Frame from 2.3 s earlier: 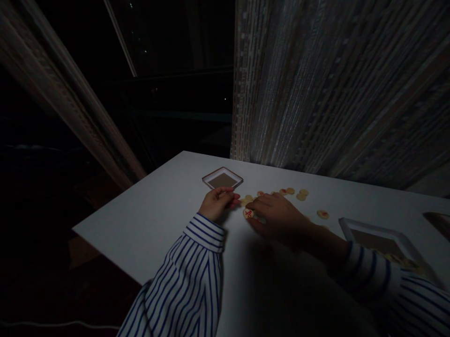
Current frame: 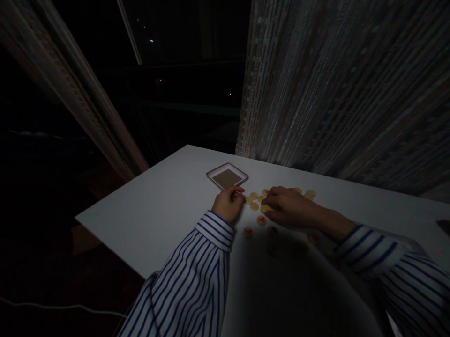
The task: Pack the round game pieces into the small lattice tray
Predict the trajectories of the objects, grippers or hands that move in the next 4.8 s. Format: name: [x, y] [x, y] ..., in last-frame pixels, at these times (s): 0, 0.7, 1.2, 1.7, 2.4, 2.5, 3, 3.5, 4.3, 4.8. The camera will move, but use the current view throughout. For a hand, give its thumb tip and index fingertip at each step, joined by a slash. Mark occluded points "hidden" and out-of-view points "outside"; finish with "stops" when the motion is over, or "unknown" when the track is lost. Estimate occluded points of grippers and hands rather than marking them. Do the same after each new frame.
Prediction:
round wooden game piece with red character: [266, 208] [263, 197] [263, 196] [262, 196] [259, 197] [257, 196] [244, 203] [241, 208] [243, 211] hidden
left hand: [240, 197]/[245, 192] [253, 201]/[253, 191] [259, 205]/[257, 189] [261, 204]/[261, 191] [259, 202]/[262, 192] [257, 201]/[258, 192] [245, 205]/[245, 200] [244, 212]/[243, 206] [243, 216]/[241, 208] [246, 211]/[244, 203]
right hand: [268, 212]/[263, 207] [266, 199]/[260, 197] [265, 195]/[258, 196] [264, 194]/[256, 197] [263, 195]/[258, 195] [263, 194]/[260, 195] [271, 193]/[268, 195] [265, 202]/[261, 202] [255, 210]/[253, 208] [257, 207]/[254, 207]

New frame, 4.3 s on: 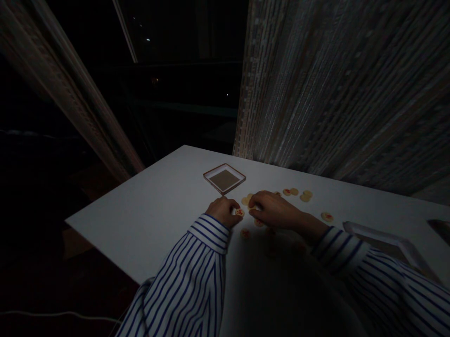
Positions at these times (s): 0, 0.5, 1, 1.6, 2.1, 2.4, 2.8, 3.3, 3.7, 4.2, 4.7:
round wooden game piece with red character: [252, 206] [253, 206] [253, 197] [258, 199] [256, 199] [256, 199] [260, 198] [261, 201] [269, 208] [271, 218] [272, 219]
left hand: [240, 217]/[238, 210] [243, 212]/[241, 204] [249, 206]/[250, 195] [257, 207]/[256, 195] [256, 204]/[258, 196] [257, 204]/[257, 195] [257, 201]/[258, 195] [258, 201]/[259, 198] [247, 197]/[248, 194] stops
right hand: [252, 211]/[250, 209] [254, 208]/[251, 208] [257, 199]/[257, 199] [259, 196]/[258, 198] [260, 197]/[258, 198] [260, 198]/[258, 197] [263, 199]/[255, 193] [262, 206]/[256, 199] [270, 212]/[267, 208] [273, 221]/[269, 218] [269, 206]/[270, 202]

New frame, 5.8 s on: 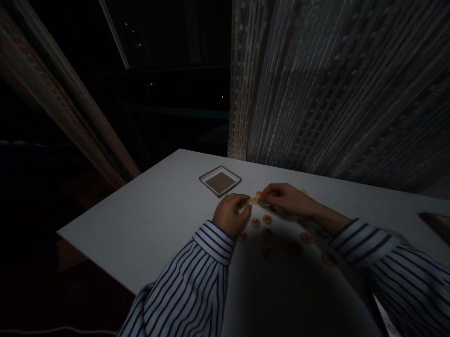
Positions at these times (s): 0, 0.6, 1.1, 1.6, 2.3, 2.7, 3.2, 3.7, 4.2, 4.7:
round wooden game piece with black character: [256, 199] [255, 201] [256, 201] [254, 197] [256, 199] [259, 205] [256, 211] stops
left hand: [248, 206]/[250, 199] [255, 208]/[252, 198] [256, 207]/[254, 199] [254, 201]/[253, 194] [248, 197]/[247, 196] [243, 196]/[244, 196] [243, 198]/[244, 197] [252, 197]/[250, 197] [272, 156]/[267, 159] [241, 191]/[240, 194]
right hand: [261, 199]/[262, 201] [257, 198]/[257, 202] [259, 198]/[256, 200] [259, 199]/[255, 196] [258, 205]/[253, 198] [259, 210]/[262, 207] [257, 211]/[258, 208] [298, 180]/[290, 177] [338, 168]/[321, 169] [307, 182]/[300, 181]

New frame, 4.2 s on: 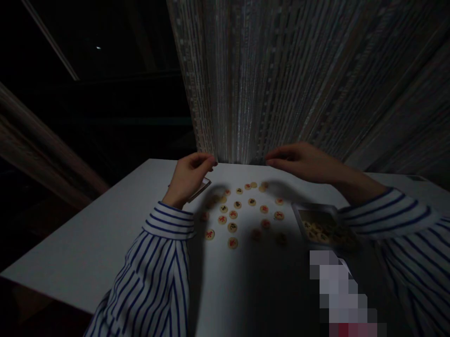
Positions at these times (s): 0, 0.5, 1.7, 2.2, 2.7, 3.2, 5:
round wooden game piece with red character: hidden [210, 203] [210, 203] [210, 204] [209, 197] [212, 185] [229, 190]
left hand: [216, 160]/[216, 162] [203, 193]/[203, 197] [212, 204]/[207, 200] [212, 206]/[208, 204] [210, 202]/[207, 203] [214, 189]/[215, 192] [210, 193]/[214, 191]
right hand: [268, 164]/[260, 165] [257, 177]/[254, 177] [240, 187]/[236, 186] [232, 184]/[227, 183] [233, 185]/[228, 184] [232, 183]/[227, 182] [231, 194]/[230, 190]

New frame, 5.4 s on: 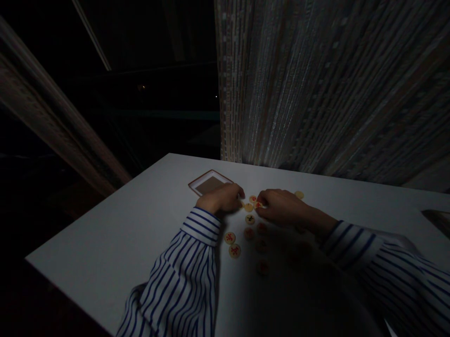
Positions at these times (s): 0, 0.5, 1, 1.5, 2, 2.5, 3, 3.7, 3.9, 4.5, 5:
round wooden game piece with red character: [242, 203] [242, 203] [242, 198] [243, 189] [248, 189] [246, 196] [237, 214] [236, 217] stops
round wooden game piece with red character: [248, 207] [248, 207] [248, 207] [248, 207] [248, 207] [248, 207] [248, 207] [248, 207] [247, 205] [253, 189] [256, 188]
left hand: [241, 206]/[244, 198] [242, 209]/[244, 201] [244, 201]/[243, 203] [247, 193]/[248, 192] [247, 190]/[251, 191] [245, 190]/[248, 189] [234, 190]/[237, 192] [231, 190]/[237, 190] [232, 190]/[238, 190] [248, 195]/[248, 187] [260, 193]/[254, 190]
right hand: [259, 208]/[261, 207] [259, 210]/[261, 207] [259, 197]/[259, 193] [260, 194]/[258, 191] [253, 199]/[249, 188] [248, 201]/[245, 194] [237, 217]/[240, 216] [248, 209]/[246, 209] [247, 206]/[247, 211] [254, 185]/[250, 188] [259, 184]/[256, 186]

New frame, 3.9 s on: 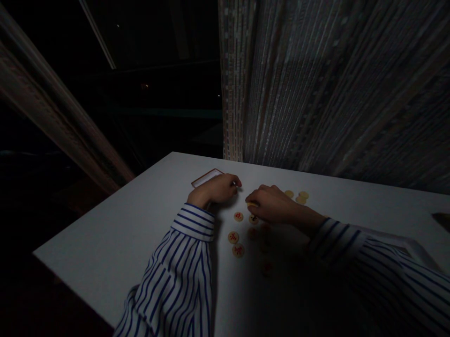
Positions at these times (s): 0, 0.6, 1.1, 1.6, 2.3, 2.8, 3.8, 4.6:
round wooden game piece with red character: [251, 204] [257, 188] [261, 186] [249, 200] [249, 206] hidden hidden hidden
round wooden game piece with red character: [304, 195] [304, 195] [304, 195] [304, 195] [304, 195] [305, 192] [311, 183] [297, 190]
left hand: [235, 189]/[242, 189] [252, 194]/[253, 186] [265, 192]/[258, 188] [250, 205]/[247, 205] [249, 210]/[247, 202] [284, 195]/[283, 187] [305, 191]/[305, 176] [306, 194]/[302, 190]
right hand: [251, 205]/[250, 210] [259, 183]/[254, 187] [263, 183]/[261, 185] [298, 179]/[294, 181] [316, 193]/[309, 192] [314, 199]/[297, 195] [318, 182]/[304, 183] [315, 181]/[305, 188]

